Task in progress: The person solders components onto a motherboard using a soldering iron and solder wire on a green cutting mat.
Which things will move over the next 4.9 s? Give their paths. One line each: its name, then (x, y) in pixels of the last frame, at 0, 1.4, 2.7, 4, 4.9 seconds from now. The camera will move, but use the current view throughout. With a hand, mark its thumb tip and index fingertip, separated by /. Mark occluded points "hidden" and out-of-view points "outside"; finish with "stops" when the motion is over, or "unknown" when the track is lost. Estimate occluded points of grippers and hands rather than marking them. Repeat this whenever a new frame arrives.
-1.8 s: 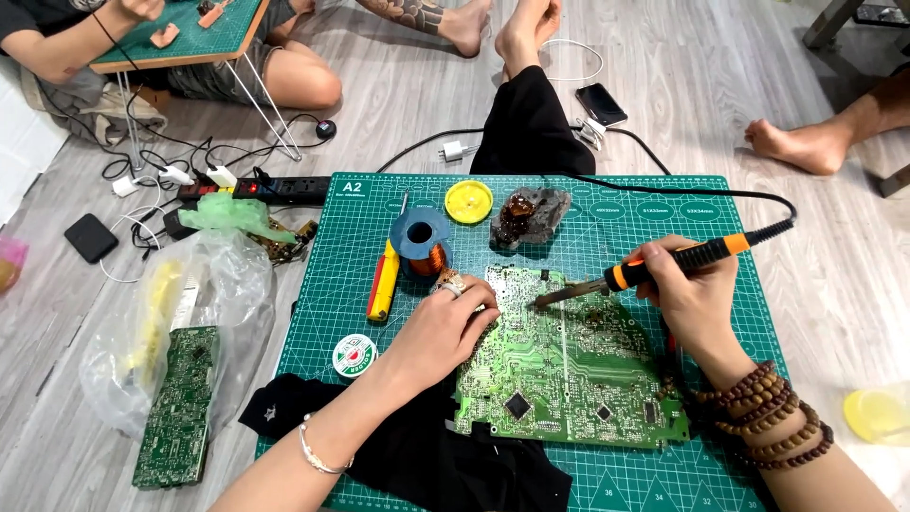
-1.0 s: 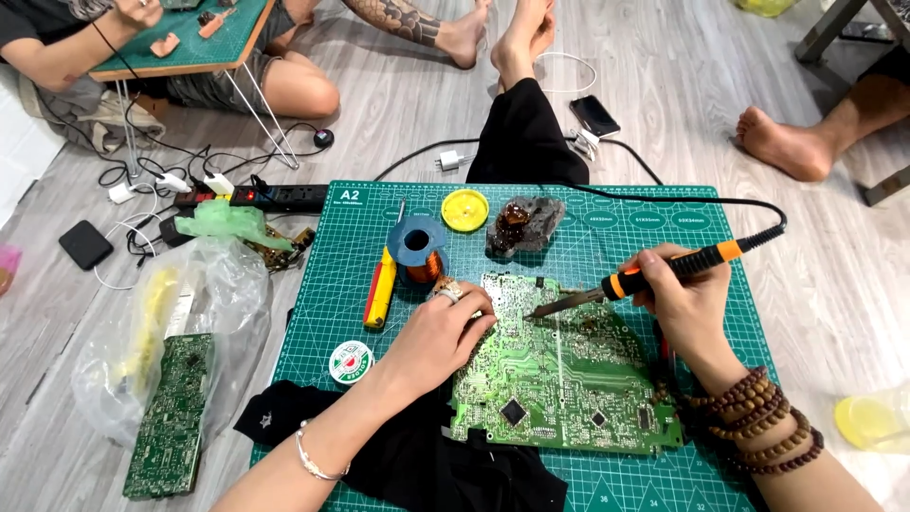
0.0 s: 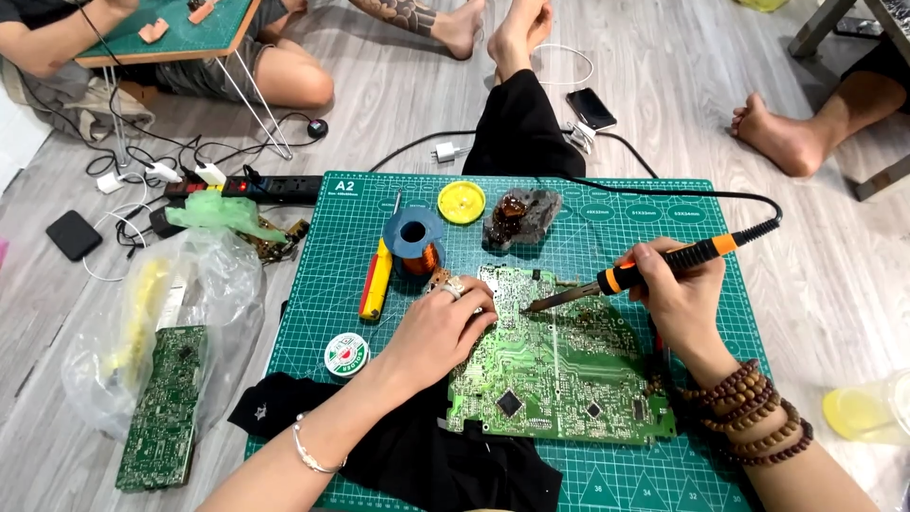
black and orange soldering iron: (631, 274) (633, 280) (675, 238) (571, 282) (558, 295)
left hand: (492, 313)/(486, 319) (490, 312)/(486, 317) (478, 306)/(474, 301) (498, 322)/(500, 314) (504, 332)/(500, 325)
right hand: (637, 243)/(622, 266) (640, 250)/(622, 272) (701, 222)/(668, 221) (538, 339)/(540, 299) (554, 341)/(532, 316)

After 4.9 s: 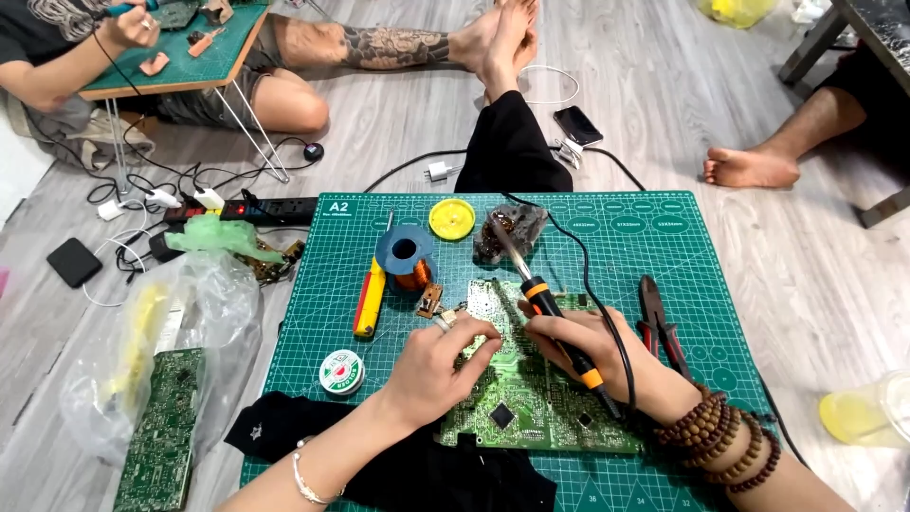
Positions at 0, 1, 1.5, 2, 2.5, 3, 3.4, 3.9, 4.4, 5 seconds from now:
black and orange soldering iron: (547, 310) (546, 317) (558, 316) (545, 320) (592, 297) (641, 272) (616, 300) (606, 302) stops
left hand: (495, 347)/(491, 340) (491, 361)/(493, 346) (486, 362)/(490, 347) (495, 360)/(497, 351) (490, 349)/(488, 342) (469, 329)/(464, 321) (470, 330)/(468, 335) (468, 338)/(462, 346) stops
right hand: (544, 355)/(522, 331) (536, 365)/(530, 340) (547, 365)/(541, 339) (535, 370)/(534, 346) (582, 319)/(575, 274) (655, 257)/(635, 262) (618, 273)/(602, 290) (610, 276)/(593, 294) stops

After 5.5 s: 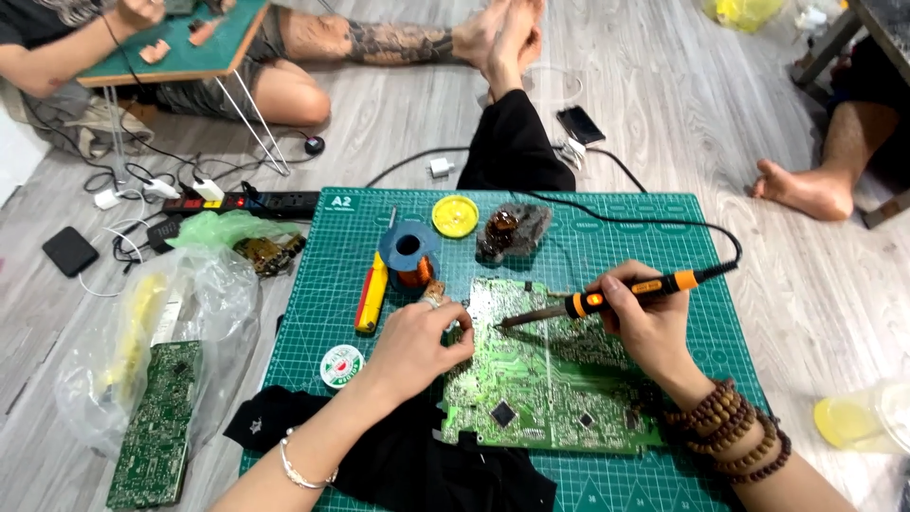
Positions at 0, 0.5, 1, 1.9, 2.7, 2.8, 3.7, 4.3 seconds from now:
black and orange soldering iron: (600, 300) (599, 304) (599, 301) (598, 301) (600, 303) (601, 306) (556, 315) (542, 331)
left hand: (470, 328)/(462, 338) (468, 332)/(460, 339) (468, 332)/(462, 340) (466, 328)/(460, 337) (466, 328)/(461, 334) (466, 330)/(461, 335) (490, 341)/(487, 340) (495, 349)/(492, 344)
right hand: (605, 277)/(590, 290) (603, 280)/(588, 293) (604, 279)/(589, 292) (606, 282)/(590, 293) (606, 280)/(591, 294) (607, 283)/(592, 296) (542, 354)/(539, 330) (540, 370)/(518, 342)

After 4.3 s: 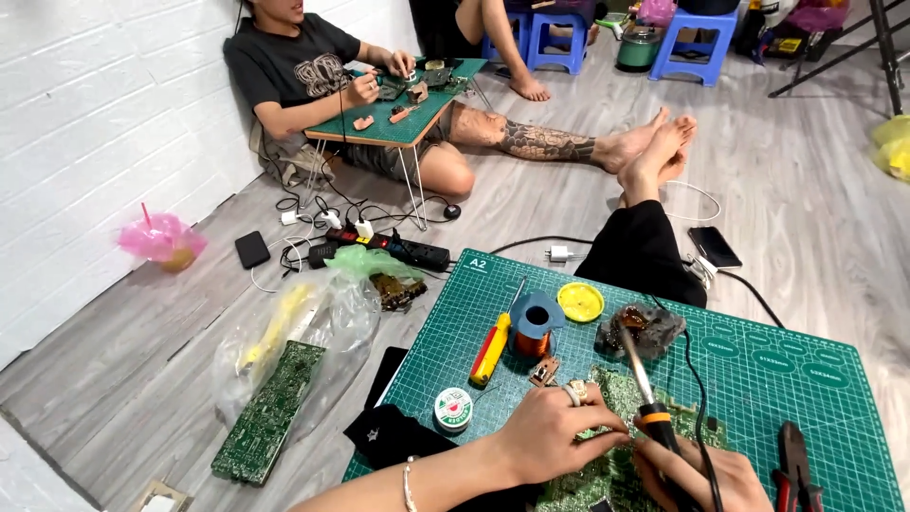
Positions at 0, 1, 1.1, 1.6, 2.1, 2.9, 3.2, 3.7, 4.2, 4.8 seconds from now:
black and orange soldering iron: (661, 434) (657, 430) (665, 428) (773, 393) (810, 388) (789, 404) (770, 410) (764, 415) (751, 416) (745, 420)
left hand: (620, 436)/(617, 430) (619, 443)/(618, 438) (617, 439)/(617, 438) (602, 407)/(599, 402) (613, 432)/(609, 430) (616, 478)/(611, 475) (598, 423)/(597, 422) (580, 403)/(573, 400) (580, 406)/(580, 406) (582, 407)/(581, 409)
right hand: (652, 476)/(633, 438) (644, 488)/(630, 441) (651, 480)/(639, 442) (778, 399)/(757, 394) (884, 384)/(828, 348) (836, 379)/(801, 399) (805, 388)/(798, 403) (797, 391)/(784, 406) (774, 388)/(746, 410) (762, 392)/(736, 412)

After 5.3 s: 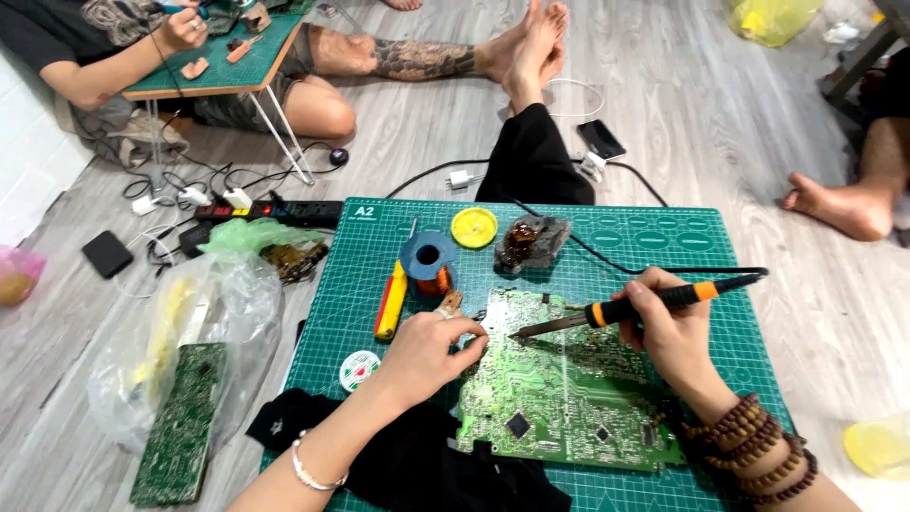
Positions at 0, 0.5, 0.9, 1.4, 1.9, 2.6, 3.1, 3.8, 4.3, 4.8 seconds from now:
black and orange soldering iron: (621, 309) (630, 294) (618, 290) (558, 339) (562, 342) (546, 343) (557, 330) (570, 318) (575, 316) (593, 300)
left hand: (481, 336)/(482, 337) (484, 348)/(484, 342) (487, 353)/(489, 342) (504, 369)/(511, 355) (511, 371)/(516, 358) (515, 374)/(514, 366) (506, 361)/(504, 352) (497, 349)/(495, 347) (486, 343)/(485, 340) (485, 338)/(483, 333)
right hand: (633, 281)/(616, 304) (646, 273)/(633, 287) (619, 293)/(602, 278) (546, 373)/(538, 355) (547, 374)/(544, 359) (541, 378)/(527, 363) (555, 376)/(543, 357) (568, 365)/(551, 331) (570, 361)/(553, 330) (577, 336)/(572, 316)

